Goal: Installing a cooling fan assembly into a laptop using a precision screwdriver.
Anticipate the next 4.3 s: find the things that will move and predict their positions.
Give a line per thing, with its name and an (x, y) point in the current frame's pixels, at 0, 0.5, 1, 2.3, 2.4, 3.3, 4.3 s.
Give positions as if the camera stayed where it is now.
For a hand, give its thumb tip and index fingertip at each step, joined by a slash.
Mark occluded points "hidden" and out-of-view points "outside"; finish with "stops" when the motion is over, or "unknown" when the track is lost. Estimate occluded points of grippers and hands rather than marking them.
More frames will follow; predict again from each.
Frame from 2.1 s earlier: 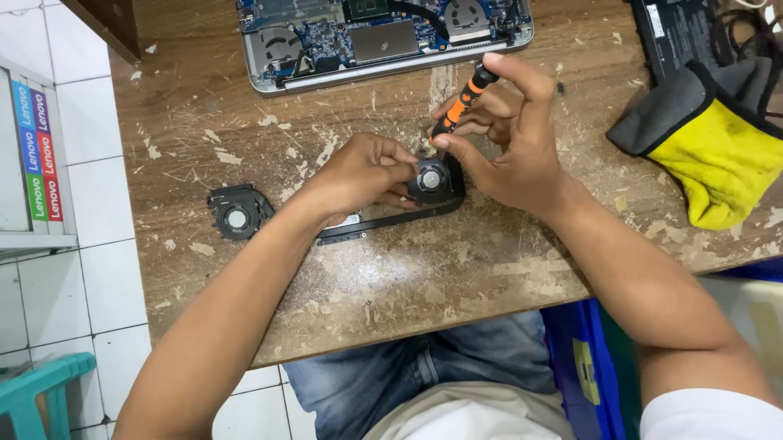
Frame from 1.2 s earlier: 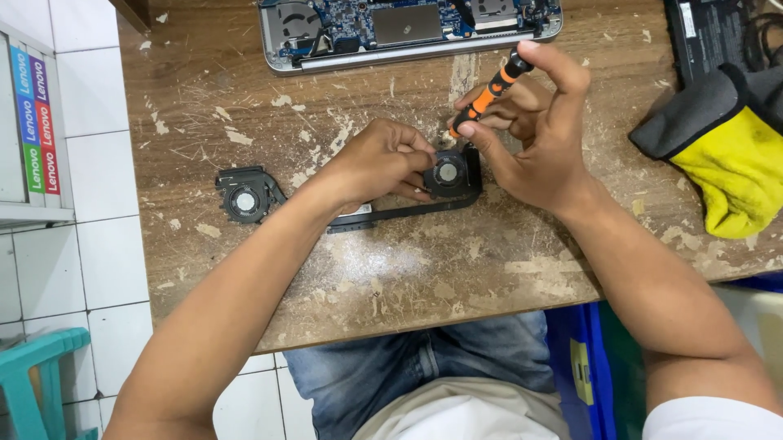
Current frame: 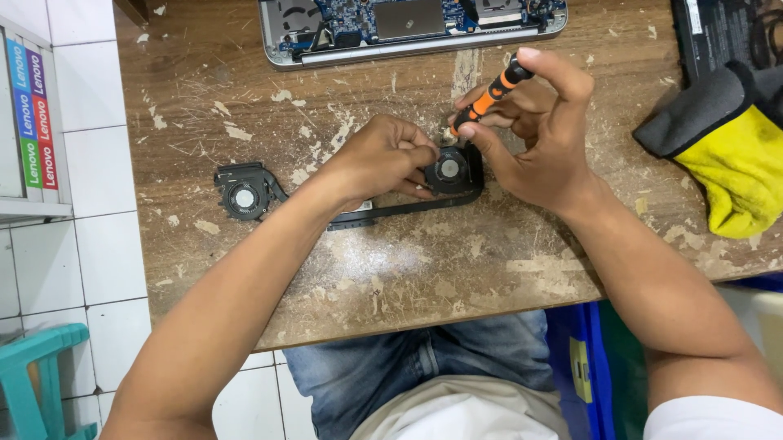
orange and black precision screwdriver: (486, 100) (482, 106) (471, 122) (469, 114) (469, 116) (470, 112) (462, 118)
right hand: (463, 128)/(520, 64) (462, 134)/(513, 74) (450, 151)/(495, 107) (448, 141)/(496, 95) (455, 137)/(493, 102) (449, 138)/(497, 90) (436, 147)/(480, 103)

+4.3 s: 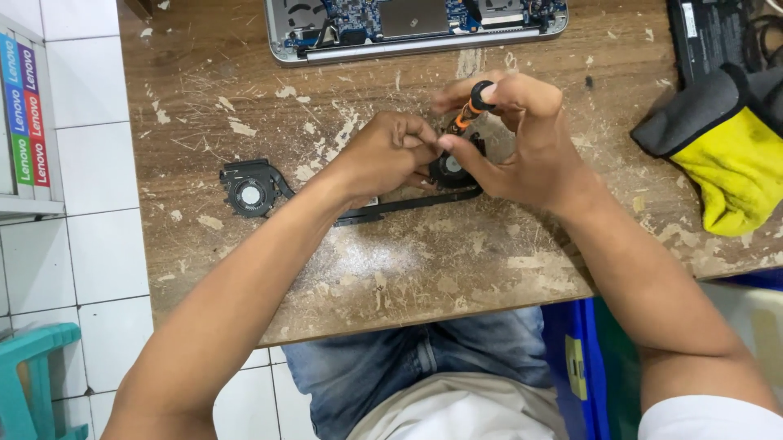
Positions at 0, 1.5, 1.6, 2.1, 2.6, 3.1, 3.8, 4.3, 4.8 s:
orange and black precision screwdriver: (467, 115) (475, 109) (472, 109) (468, 107) (476, 105) (476, 109) (525, 75) (517, 89) (503, 96)
left hand: (442, 152)/(441, 159) (434, 154)/(441, 155) (432, 155)/(441, 156) (431, 156)/(440, 156) (434, 155)/(439, 157) (434, 155)/(437, 157) (439, 148)/(444, 155) (430, 143)/(432, 154) (438, 143)/(449, 141)
right hand: (441, 143)/(487, 100) (453, 135)/(504, 93) (446, 132)/(502, 89) (441, 133)/(494, 83) (460, 126)/(505, 83) (455, 134)/(499, 92) (489, 89)/(578, 42) (483, 109)/(564, 55) (472, 117)/(548, 64)

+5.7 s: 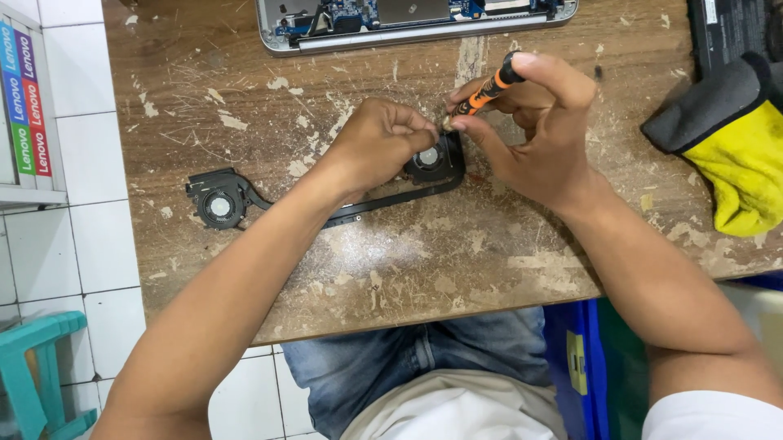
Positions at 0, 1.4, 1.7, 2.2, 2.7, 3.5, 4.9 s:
orange and black precision screwdriver: (482, 95) (469, 102) (472, 97) (475, 91) (473, 94) (508, 89) (486, 120)
black dual cooling fan and heat pipe assembly: (341, 213) (344, 215) (344, 214) (344, 215) (344, 214) (329, 208) (319, 208)
left hand: (437, 139)/(442, 144) (440, 141)/(443, 146) (438, 142)/(446, 144) (438, 142)/(445, 147) (438, 143)/(445, 143) (440, 123)/(428, 140) (422, 172)/(423, 124)
right hand: (456, 122)/(519, 70) (446, 130)/(490, 76) (438, 128)/(500, 70) (442, 123)/(507, 59) (442, 125)/(501, 63) (466, 112)/(566, 57) (454, 143)/(531, 78)

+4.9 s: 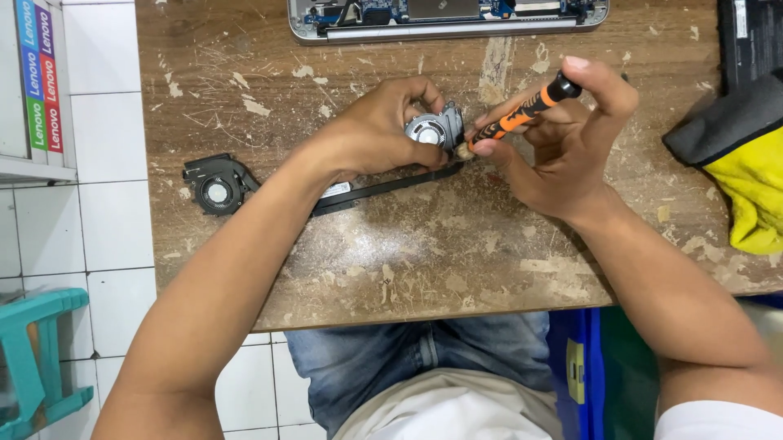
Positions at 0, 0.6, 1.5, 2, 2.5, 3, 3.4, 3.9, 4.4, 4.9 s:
orange and black precision screwdriver: (514, 119) (506, 118) (465, 151) (469, 146) (476, 135) (476, 144) (477, 134) (477, 133) (477, 133) (467, 154)
black dual cooling fan and heat pipe assembly: (335, 198) (336, 194) (345, 192) (346, 190) (348, 187) (346, 186) stops
left hand: (440, 168)/(444, 121) (435, 160)/(436, 116) (438, 149)/(435, 110) (446, 149)/(434, 104) (441, 150)/(436, 108) (442, 152)/(435, 108) (440, 138)/(433, 102) (434, 153)/(429, 112) stops
right hand: (478, 141)/(566, 78) (469, 140)/(551, 83) (449, 169)/(493, 135) (448, 167)/(500, 122) (447, 159)/(503, 107) (450, 167)/(505, 124) (459, 158)/(494, 111) (462, 157)/(504, 103) (465, 156)/(504, 106) (458, 170)/(469, 138)

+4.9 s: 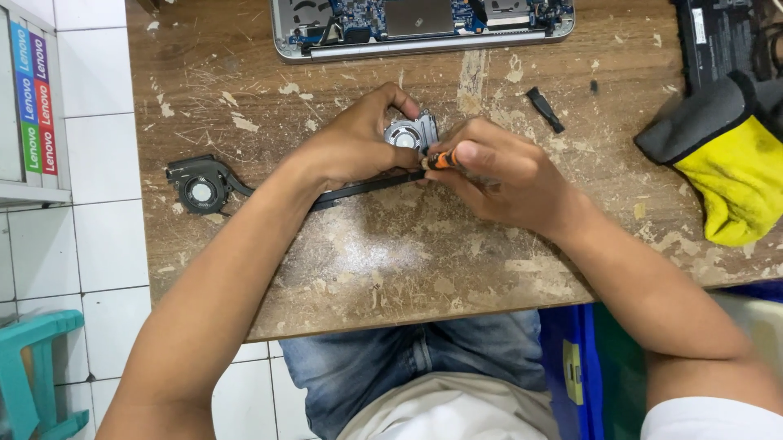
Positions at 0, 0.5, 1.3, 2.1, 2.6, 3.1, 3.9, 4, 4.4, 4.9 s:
orange and black precision screwdriver: (444, 160) (457, 143) (497, 116) (506, 108) (506, 108) (505, 107) (483, 95) (480, 93) (477, 90) (465, 93)
left hand: (416, 166)/(412, 125) (420, 157)/(413, 115) (429, 150)/(425, 117) (436, 138)/(441, 125) (436, 140)/(441, 123) (426, 141)/(433, 135) (422, 180)/(424, 140) (424, 186)/(422, 145) stops
right hand: (439, 176)/(443, 145) (445, 166)/(472, 117) (468, 131)/(542, 96) (470, 127)/(550, 82) (469, 126)/(552, 79) (472, 120)/(551, 76) (457, 123)/(515, 55) (456, 122)/(511, 52) (453, 113)/(506, 47) (448, 122)/(488, 57)

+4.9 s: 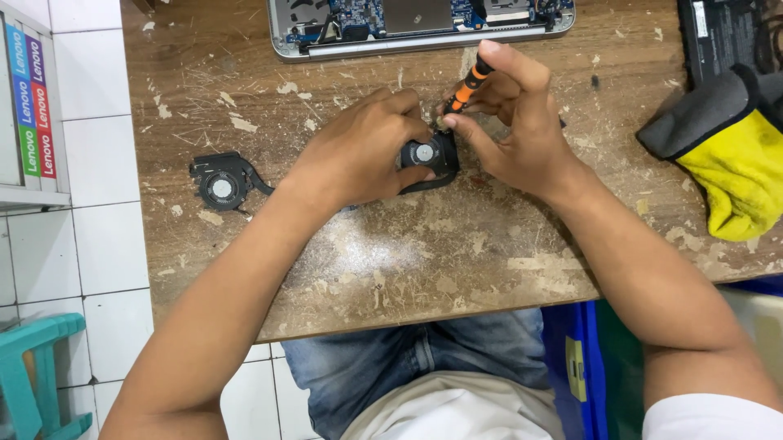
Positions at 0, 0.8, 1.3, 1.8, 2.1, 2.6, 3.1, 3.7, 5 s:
orange and black precision screwdriver: (465, 90) (455, 89) (460, 90) (452, 95) (451, 97) (458, 95) (480, 88) (471, 88) (448, 88)
left hand: (427, 181)/(424, 148) (424, 178)/(423, 151) (426, 179)/(424, 148) (424, 182)/(422, 145) (424, 177)/(421, 149) (427, 179)/(430, 142) (427, 179)/(423, 137) (402, 163)/(399, 143) (406, 148)/(403, 139)
right hand: (447, 121)/(488, 54) (435, 119)/(467, 51) (437, 119)/(478, 52) (426, 129)/(461, 59) (439, 124)/(461, 66) (439, 121)/(470, 59) (451, 112)/(514, 41) (442, 115)/(508, 37) (424, 114)/(473, 43)

